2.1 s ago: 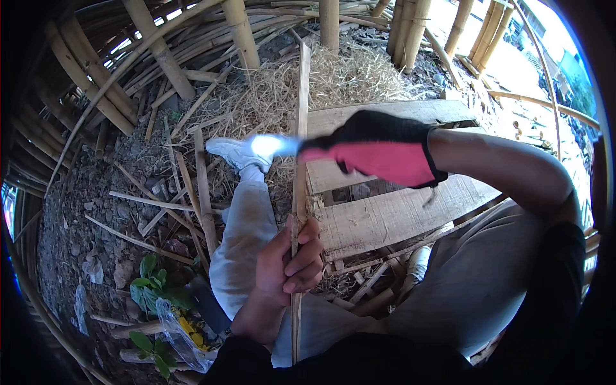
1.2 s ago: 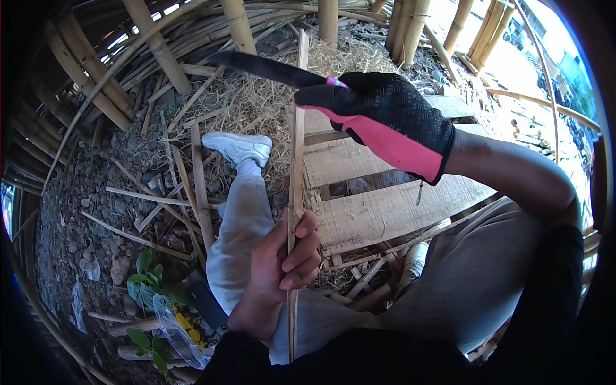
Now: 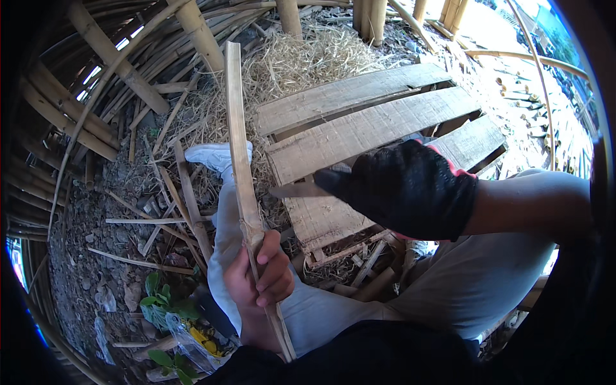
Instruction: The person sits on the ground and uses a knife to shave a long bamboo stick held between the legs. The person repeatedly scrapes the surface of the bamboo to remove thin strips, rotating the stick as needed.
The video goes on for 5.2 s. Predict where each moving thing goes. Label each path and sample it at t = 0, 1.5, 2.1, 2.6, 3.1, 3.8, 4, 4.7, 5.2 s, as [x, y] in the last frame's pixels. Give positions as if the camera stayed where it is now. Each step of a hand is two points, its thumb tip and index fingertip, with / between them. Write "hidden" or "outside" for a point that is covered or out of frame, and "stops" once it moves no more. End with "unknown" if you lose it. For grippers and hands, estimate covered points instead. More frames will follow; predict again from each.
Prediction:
long split bamboo strip: [246, 200] [253, 183] [253, 183] [253, 183] [254, 185] [258, 184] [255, 185] [263, 185] [268, 186]
knife with pink handle: [313, 190] [385, 201] [396, 201] [413, 155] [420, 165] [358, 209] [362, 180] [384, 109] [379, 74]
left hand: [242, 235]/[258, 259] [248, 219]/[261, 243] [247, 217]/[260, 242] [247, 216]/[260, 241] [247, 216]/[261, 241] [247, 216]/[263, 242] [247, 216]/[263, 242] [254, 213]/[269, 240] [260, 212]/[274, 239]
right hand: [367, 193]/[329, 168] [414, 189]/[401, 182] [414, 195]/[441, 184] [433, 160]/[435, 159] [439, 156]/[441, 153] [394, 199]/[368, 197] [399, 178]/[373, 168] [406, 127]/[385, 110] [404, 85]/[388, 73]

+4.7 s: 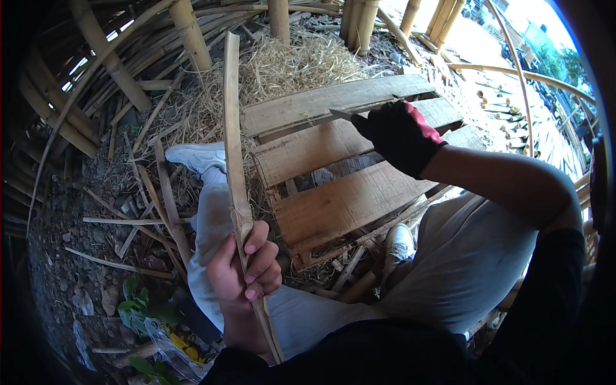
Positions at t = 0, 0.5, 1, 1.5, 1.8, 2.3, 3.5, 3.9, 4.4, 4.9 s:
long split bamboo strip: [238, 195] [242, 196] [252, 198] [254, 194] [261, 193] [279, 204] [257, 202] [257, 204] [247, 195] [278, 190]
knife with pink handle: [351, 117] [347, 84] [310, 89] [339, 50] [268, 44] [267, 92] [252, 107] [251, 115] [225, 100] [232, 153]
left hand: [230, 224]/[247, 250] [235, 223]/[251, 248] [244, 217]/[260, 241] [243, 218]/[261, 242] [247, 215]/[269, 241] [263, 224]/[278, 254] [243, 228]/[258, 258] [244, 227]/[258, 253] [239, 228]/[253, 254] [263, 232]/[284, 261]
right hand: [373, 134]/[353, 118] [371, 94]/[356, 83] [341, 89]/[309, 75] [340, 52]/[337, 44] [295, 53]/[295, 64] [284, 101]/[311, 115] [262, 134]/[285, 158] [272, 151]/[274, 157] [258, 128]/[240, 111] [260, 148]/[258, 123]

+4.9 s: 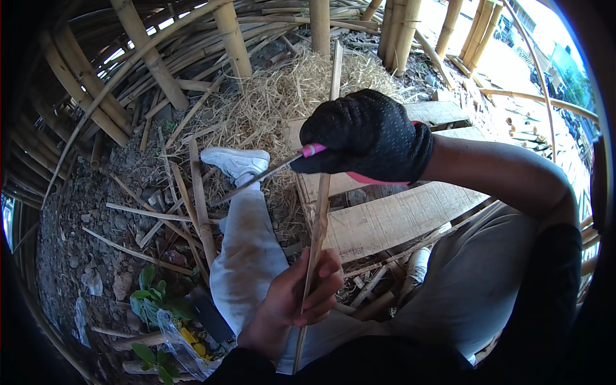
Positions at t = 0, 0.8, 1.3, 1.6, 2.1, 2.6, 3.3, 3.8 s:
long split bamboo strip: [321, 205] [314, 200] [305, 197] [305, 194] [307, 198] [303, 189] [290, 190] [297, 195]
knife with pink handle: [284, 166] [319, 119] [312, 117] [324, 66] [308, 122] [310, 100] [296, 120] [303, 130]
left hand: [302, 243]/[320, 273] [291, 239]/[307, 270] [282, 235]/[299, 267] [285, 232]/[300, 265] [283, 232]/[298, 266] [280, 232]/[296, 265] [270, 231]/[290, 262] [276, 238]/[296, 271]
right hand: [311, 165]/[312, 141] [352, 124]/[355, 136] [353, 121]/[365, 132] [357, 95]/[369, 112] [343, 117]/[361, 130] [345, 90]/[362, 112] [324, 141]/[330, 150] [329, 144]/[349, 137]

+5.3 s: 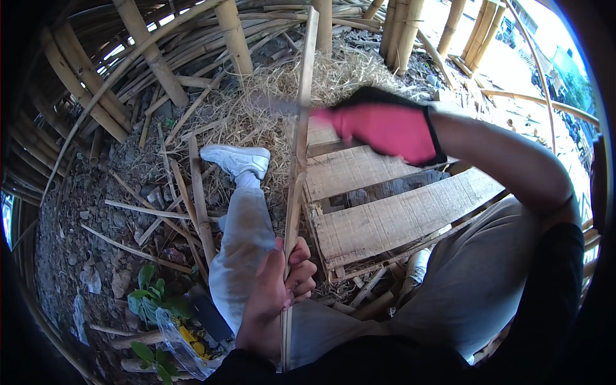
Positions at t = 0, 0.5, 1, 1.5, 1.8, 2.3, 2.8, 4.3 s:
long split bamboo strip: [295, 188] [293, 191] [294, 191] [313, 192] [334, 194] [375, 192] [336, 182] [276, 202]
knife with pink handle: [298, 109] [295, 130] [293, 132] [327, 123] [354, 105] [406, 93] [358, 123] [352, 143]
left hand: [276, 237]/[297, 269] [270, 235]/[291, 268] [276, 236]/[297, 269] [293, 239]/[314, 269] [314, 238]/[336, 266] [355, 243]/[362, 274] [313, 248]/[328, 275] [262, 247]/[287, 268]
right hand: [332, 110]/[348, 128] [321, 100]/[345, 134] [326, 151]/[348, 174] [359, 141]/[360, 123] [383, 127]/[384, 116] [433, 102]/[425, 96] [396, 141]/[398, 128] [359, 128]/[366, 134]

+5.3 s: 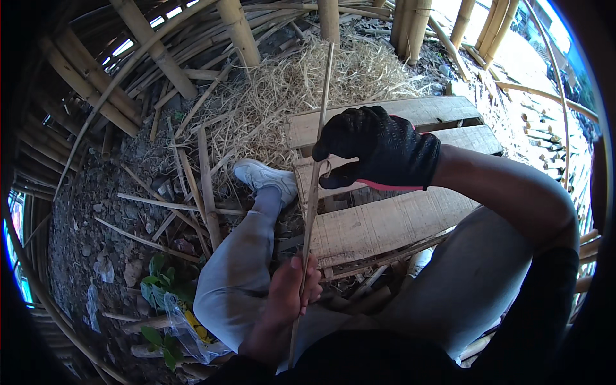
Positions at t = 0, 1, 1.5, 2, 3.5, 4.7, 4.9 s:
long split bamboo strip: [313, 204] [321, 197] [322, 200] [313, 203] [320, 211] [306, 198] [297, 198]
left hand: [289, 255]/[312, 274] [292, 282]/[315, 296] [286, 277]/[308, 299] [283, 272]/[302, 296] [285, 272]/[303, 295] [285, 263]/[311, 259] [275, 259]/[299, 258]
right hand: [329, 182]/[320, 153] [338, 175]/[335, 164] [333, 180]/[308, 157] [322, 199]/[321, 176] [313, 196]/[312, 170] [352, 157]/[367, 150] [353, 145]/[362, 140]

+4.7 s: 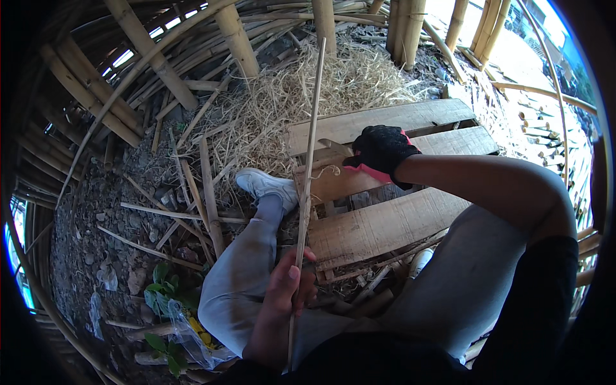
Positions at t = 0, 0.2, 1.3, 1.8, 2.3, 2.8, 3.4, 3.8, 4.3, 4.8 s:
long split bamboo strip: [305, 204] [296, 204] [288, 209] [299, 212] [303, 212] [296, 213] [295, 213] [303, 214] [300, 223] [293, 220]
knife with pink handle: [343, 150] [342, 149] [308, 159] [297, 178] [301, 193] [300, 196] [296, 194] [304, 195] [298, 195] [301, 200]
left hand: [287, 265]/[311, 263] [277, 263]/[300, 262] [269, 251]/[289, 275] [279, 252]/[297, 278] [280, 255]/[299, 281] [275, 253]/[295, 278] [275, 252]/[296, 277] [283, 253]/[307, 277] [286, 254]/[307, 276] [276, 259]/[298, 279]
right hand: [349, 163]/[364, 157] [350, 152]/[359, 147] [323, 174]/[320, 175] [322, 189]/[310, 190] [312, 170]/[320, 190] [309, 224]/[331, 225] [328, 206]/[314, 171] [345, 206]/[340, 183] [320, 206]/[330, 192] [313, 214]/[325, 206]

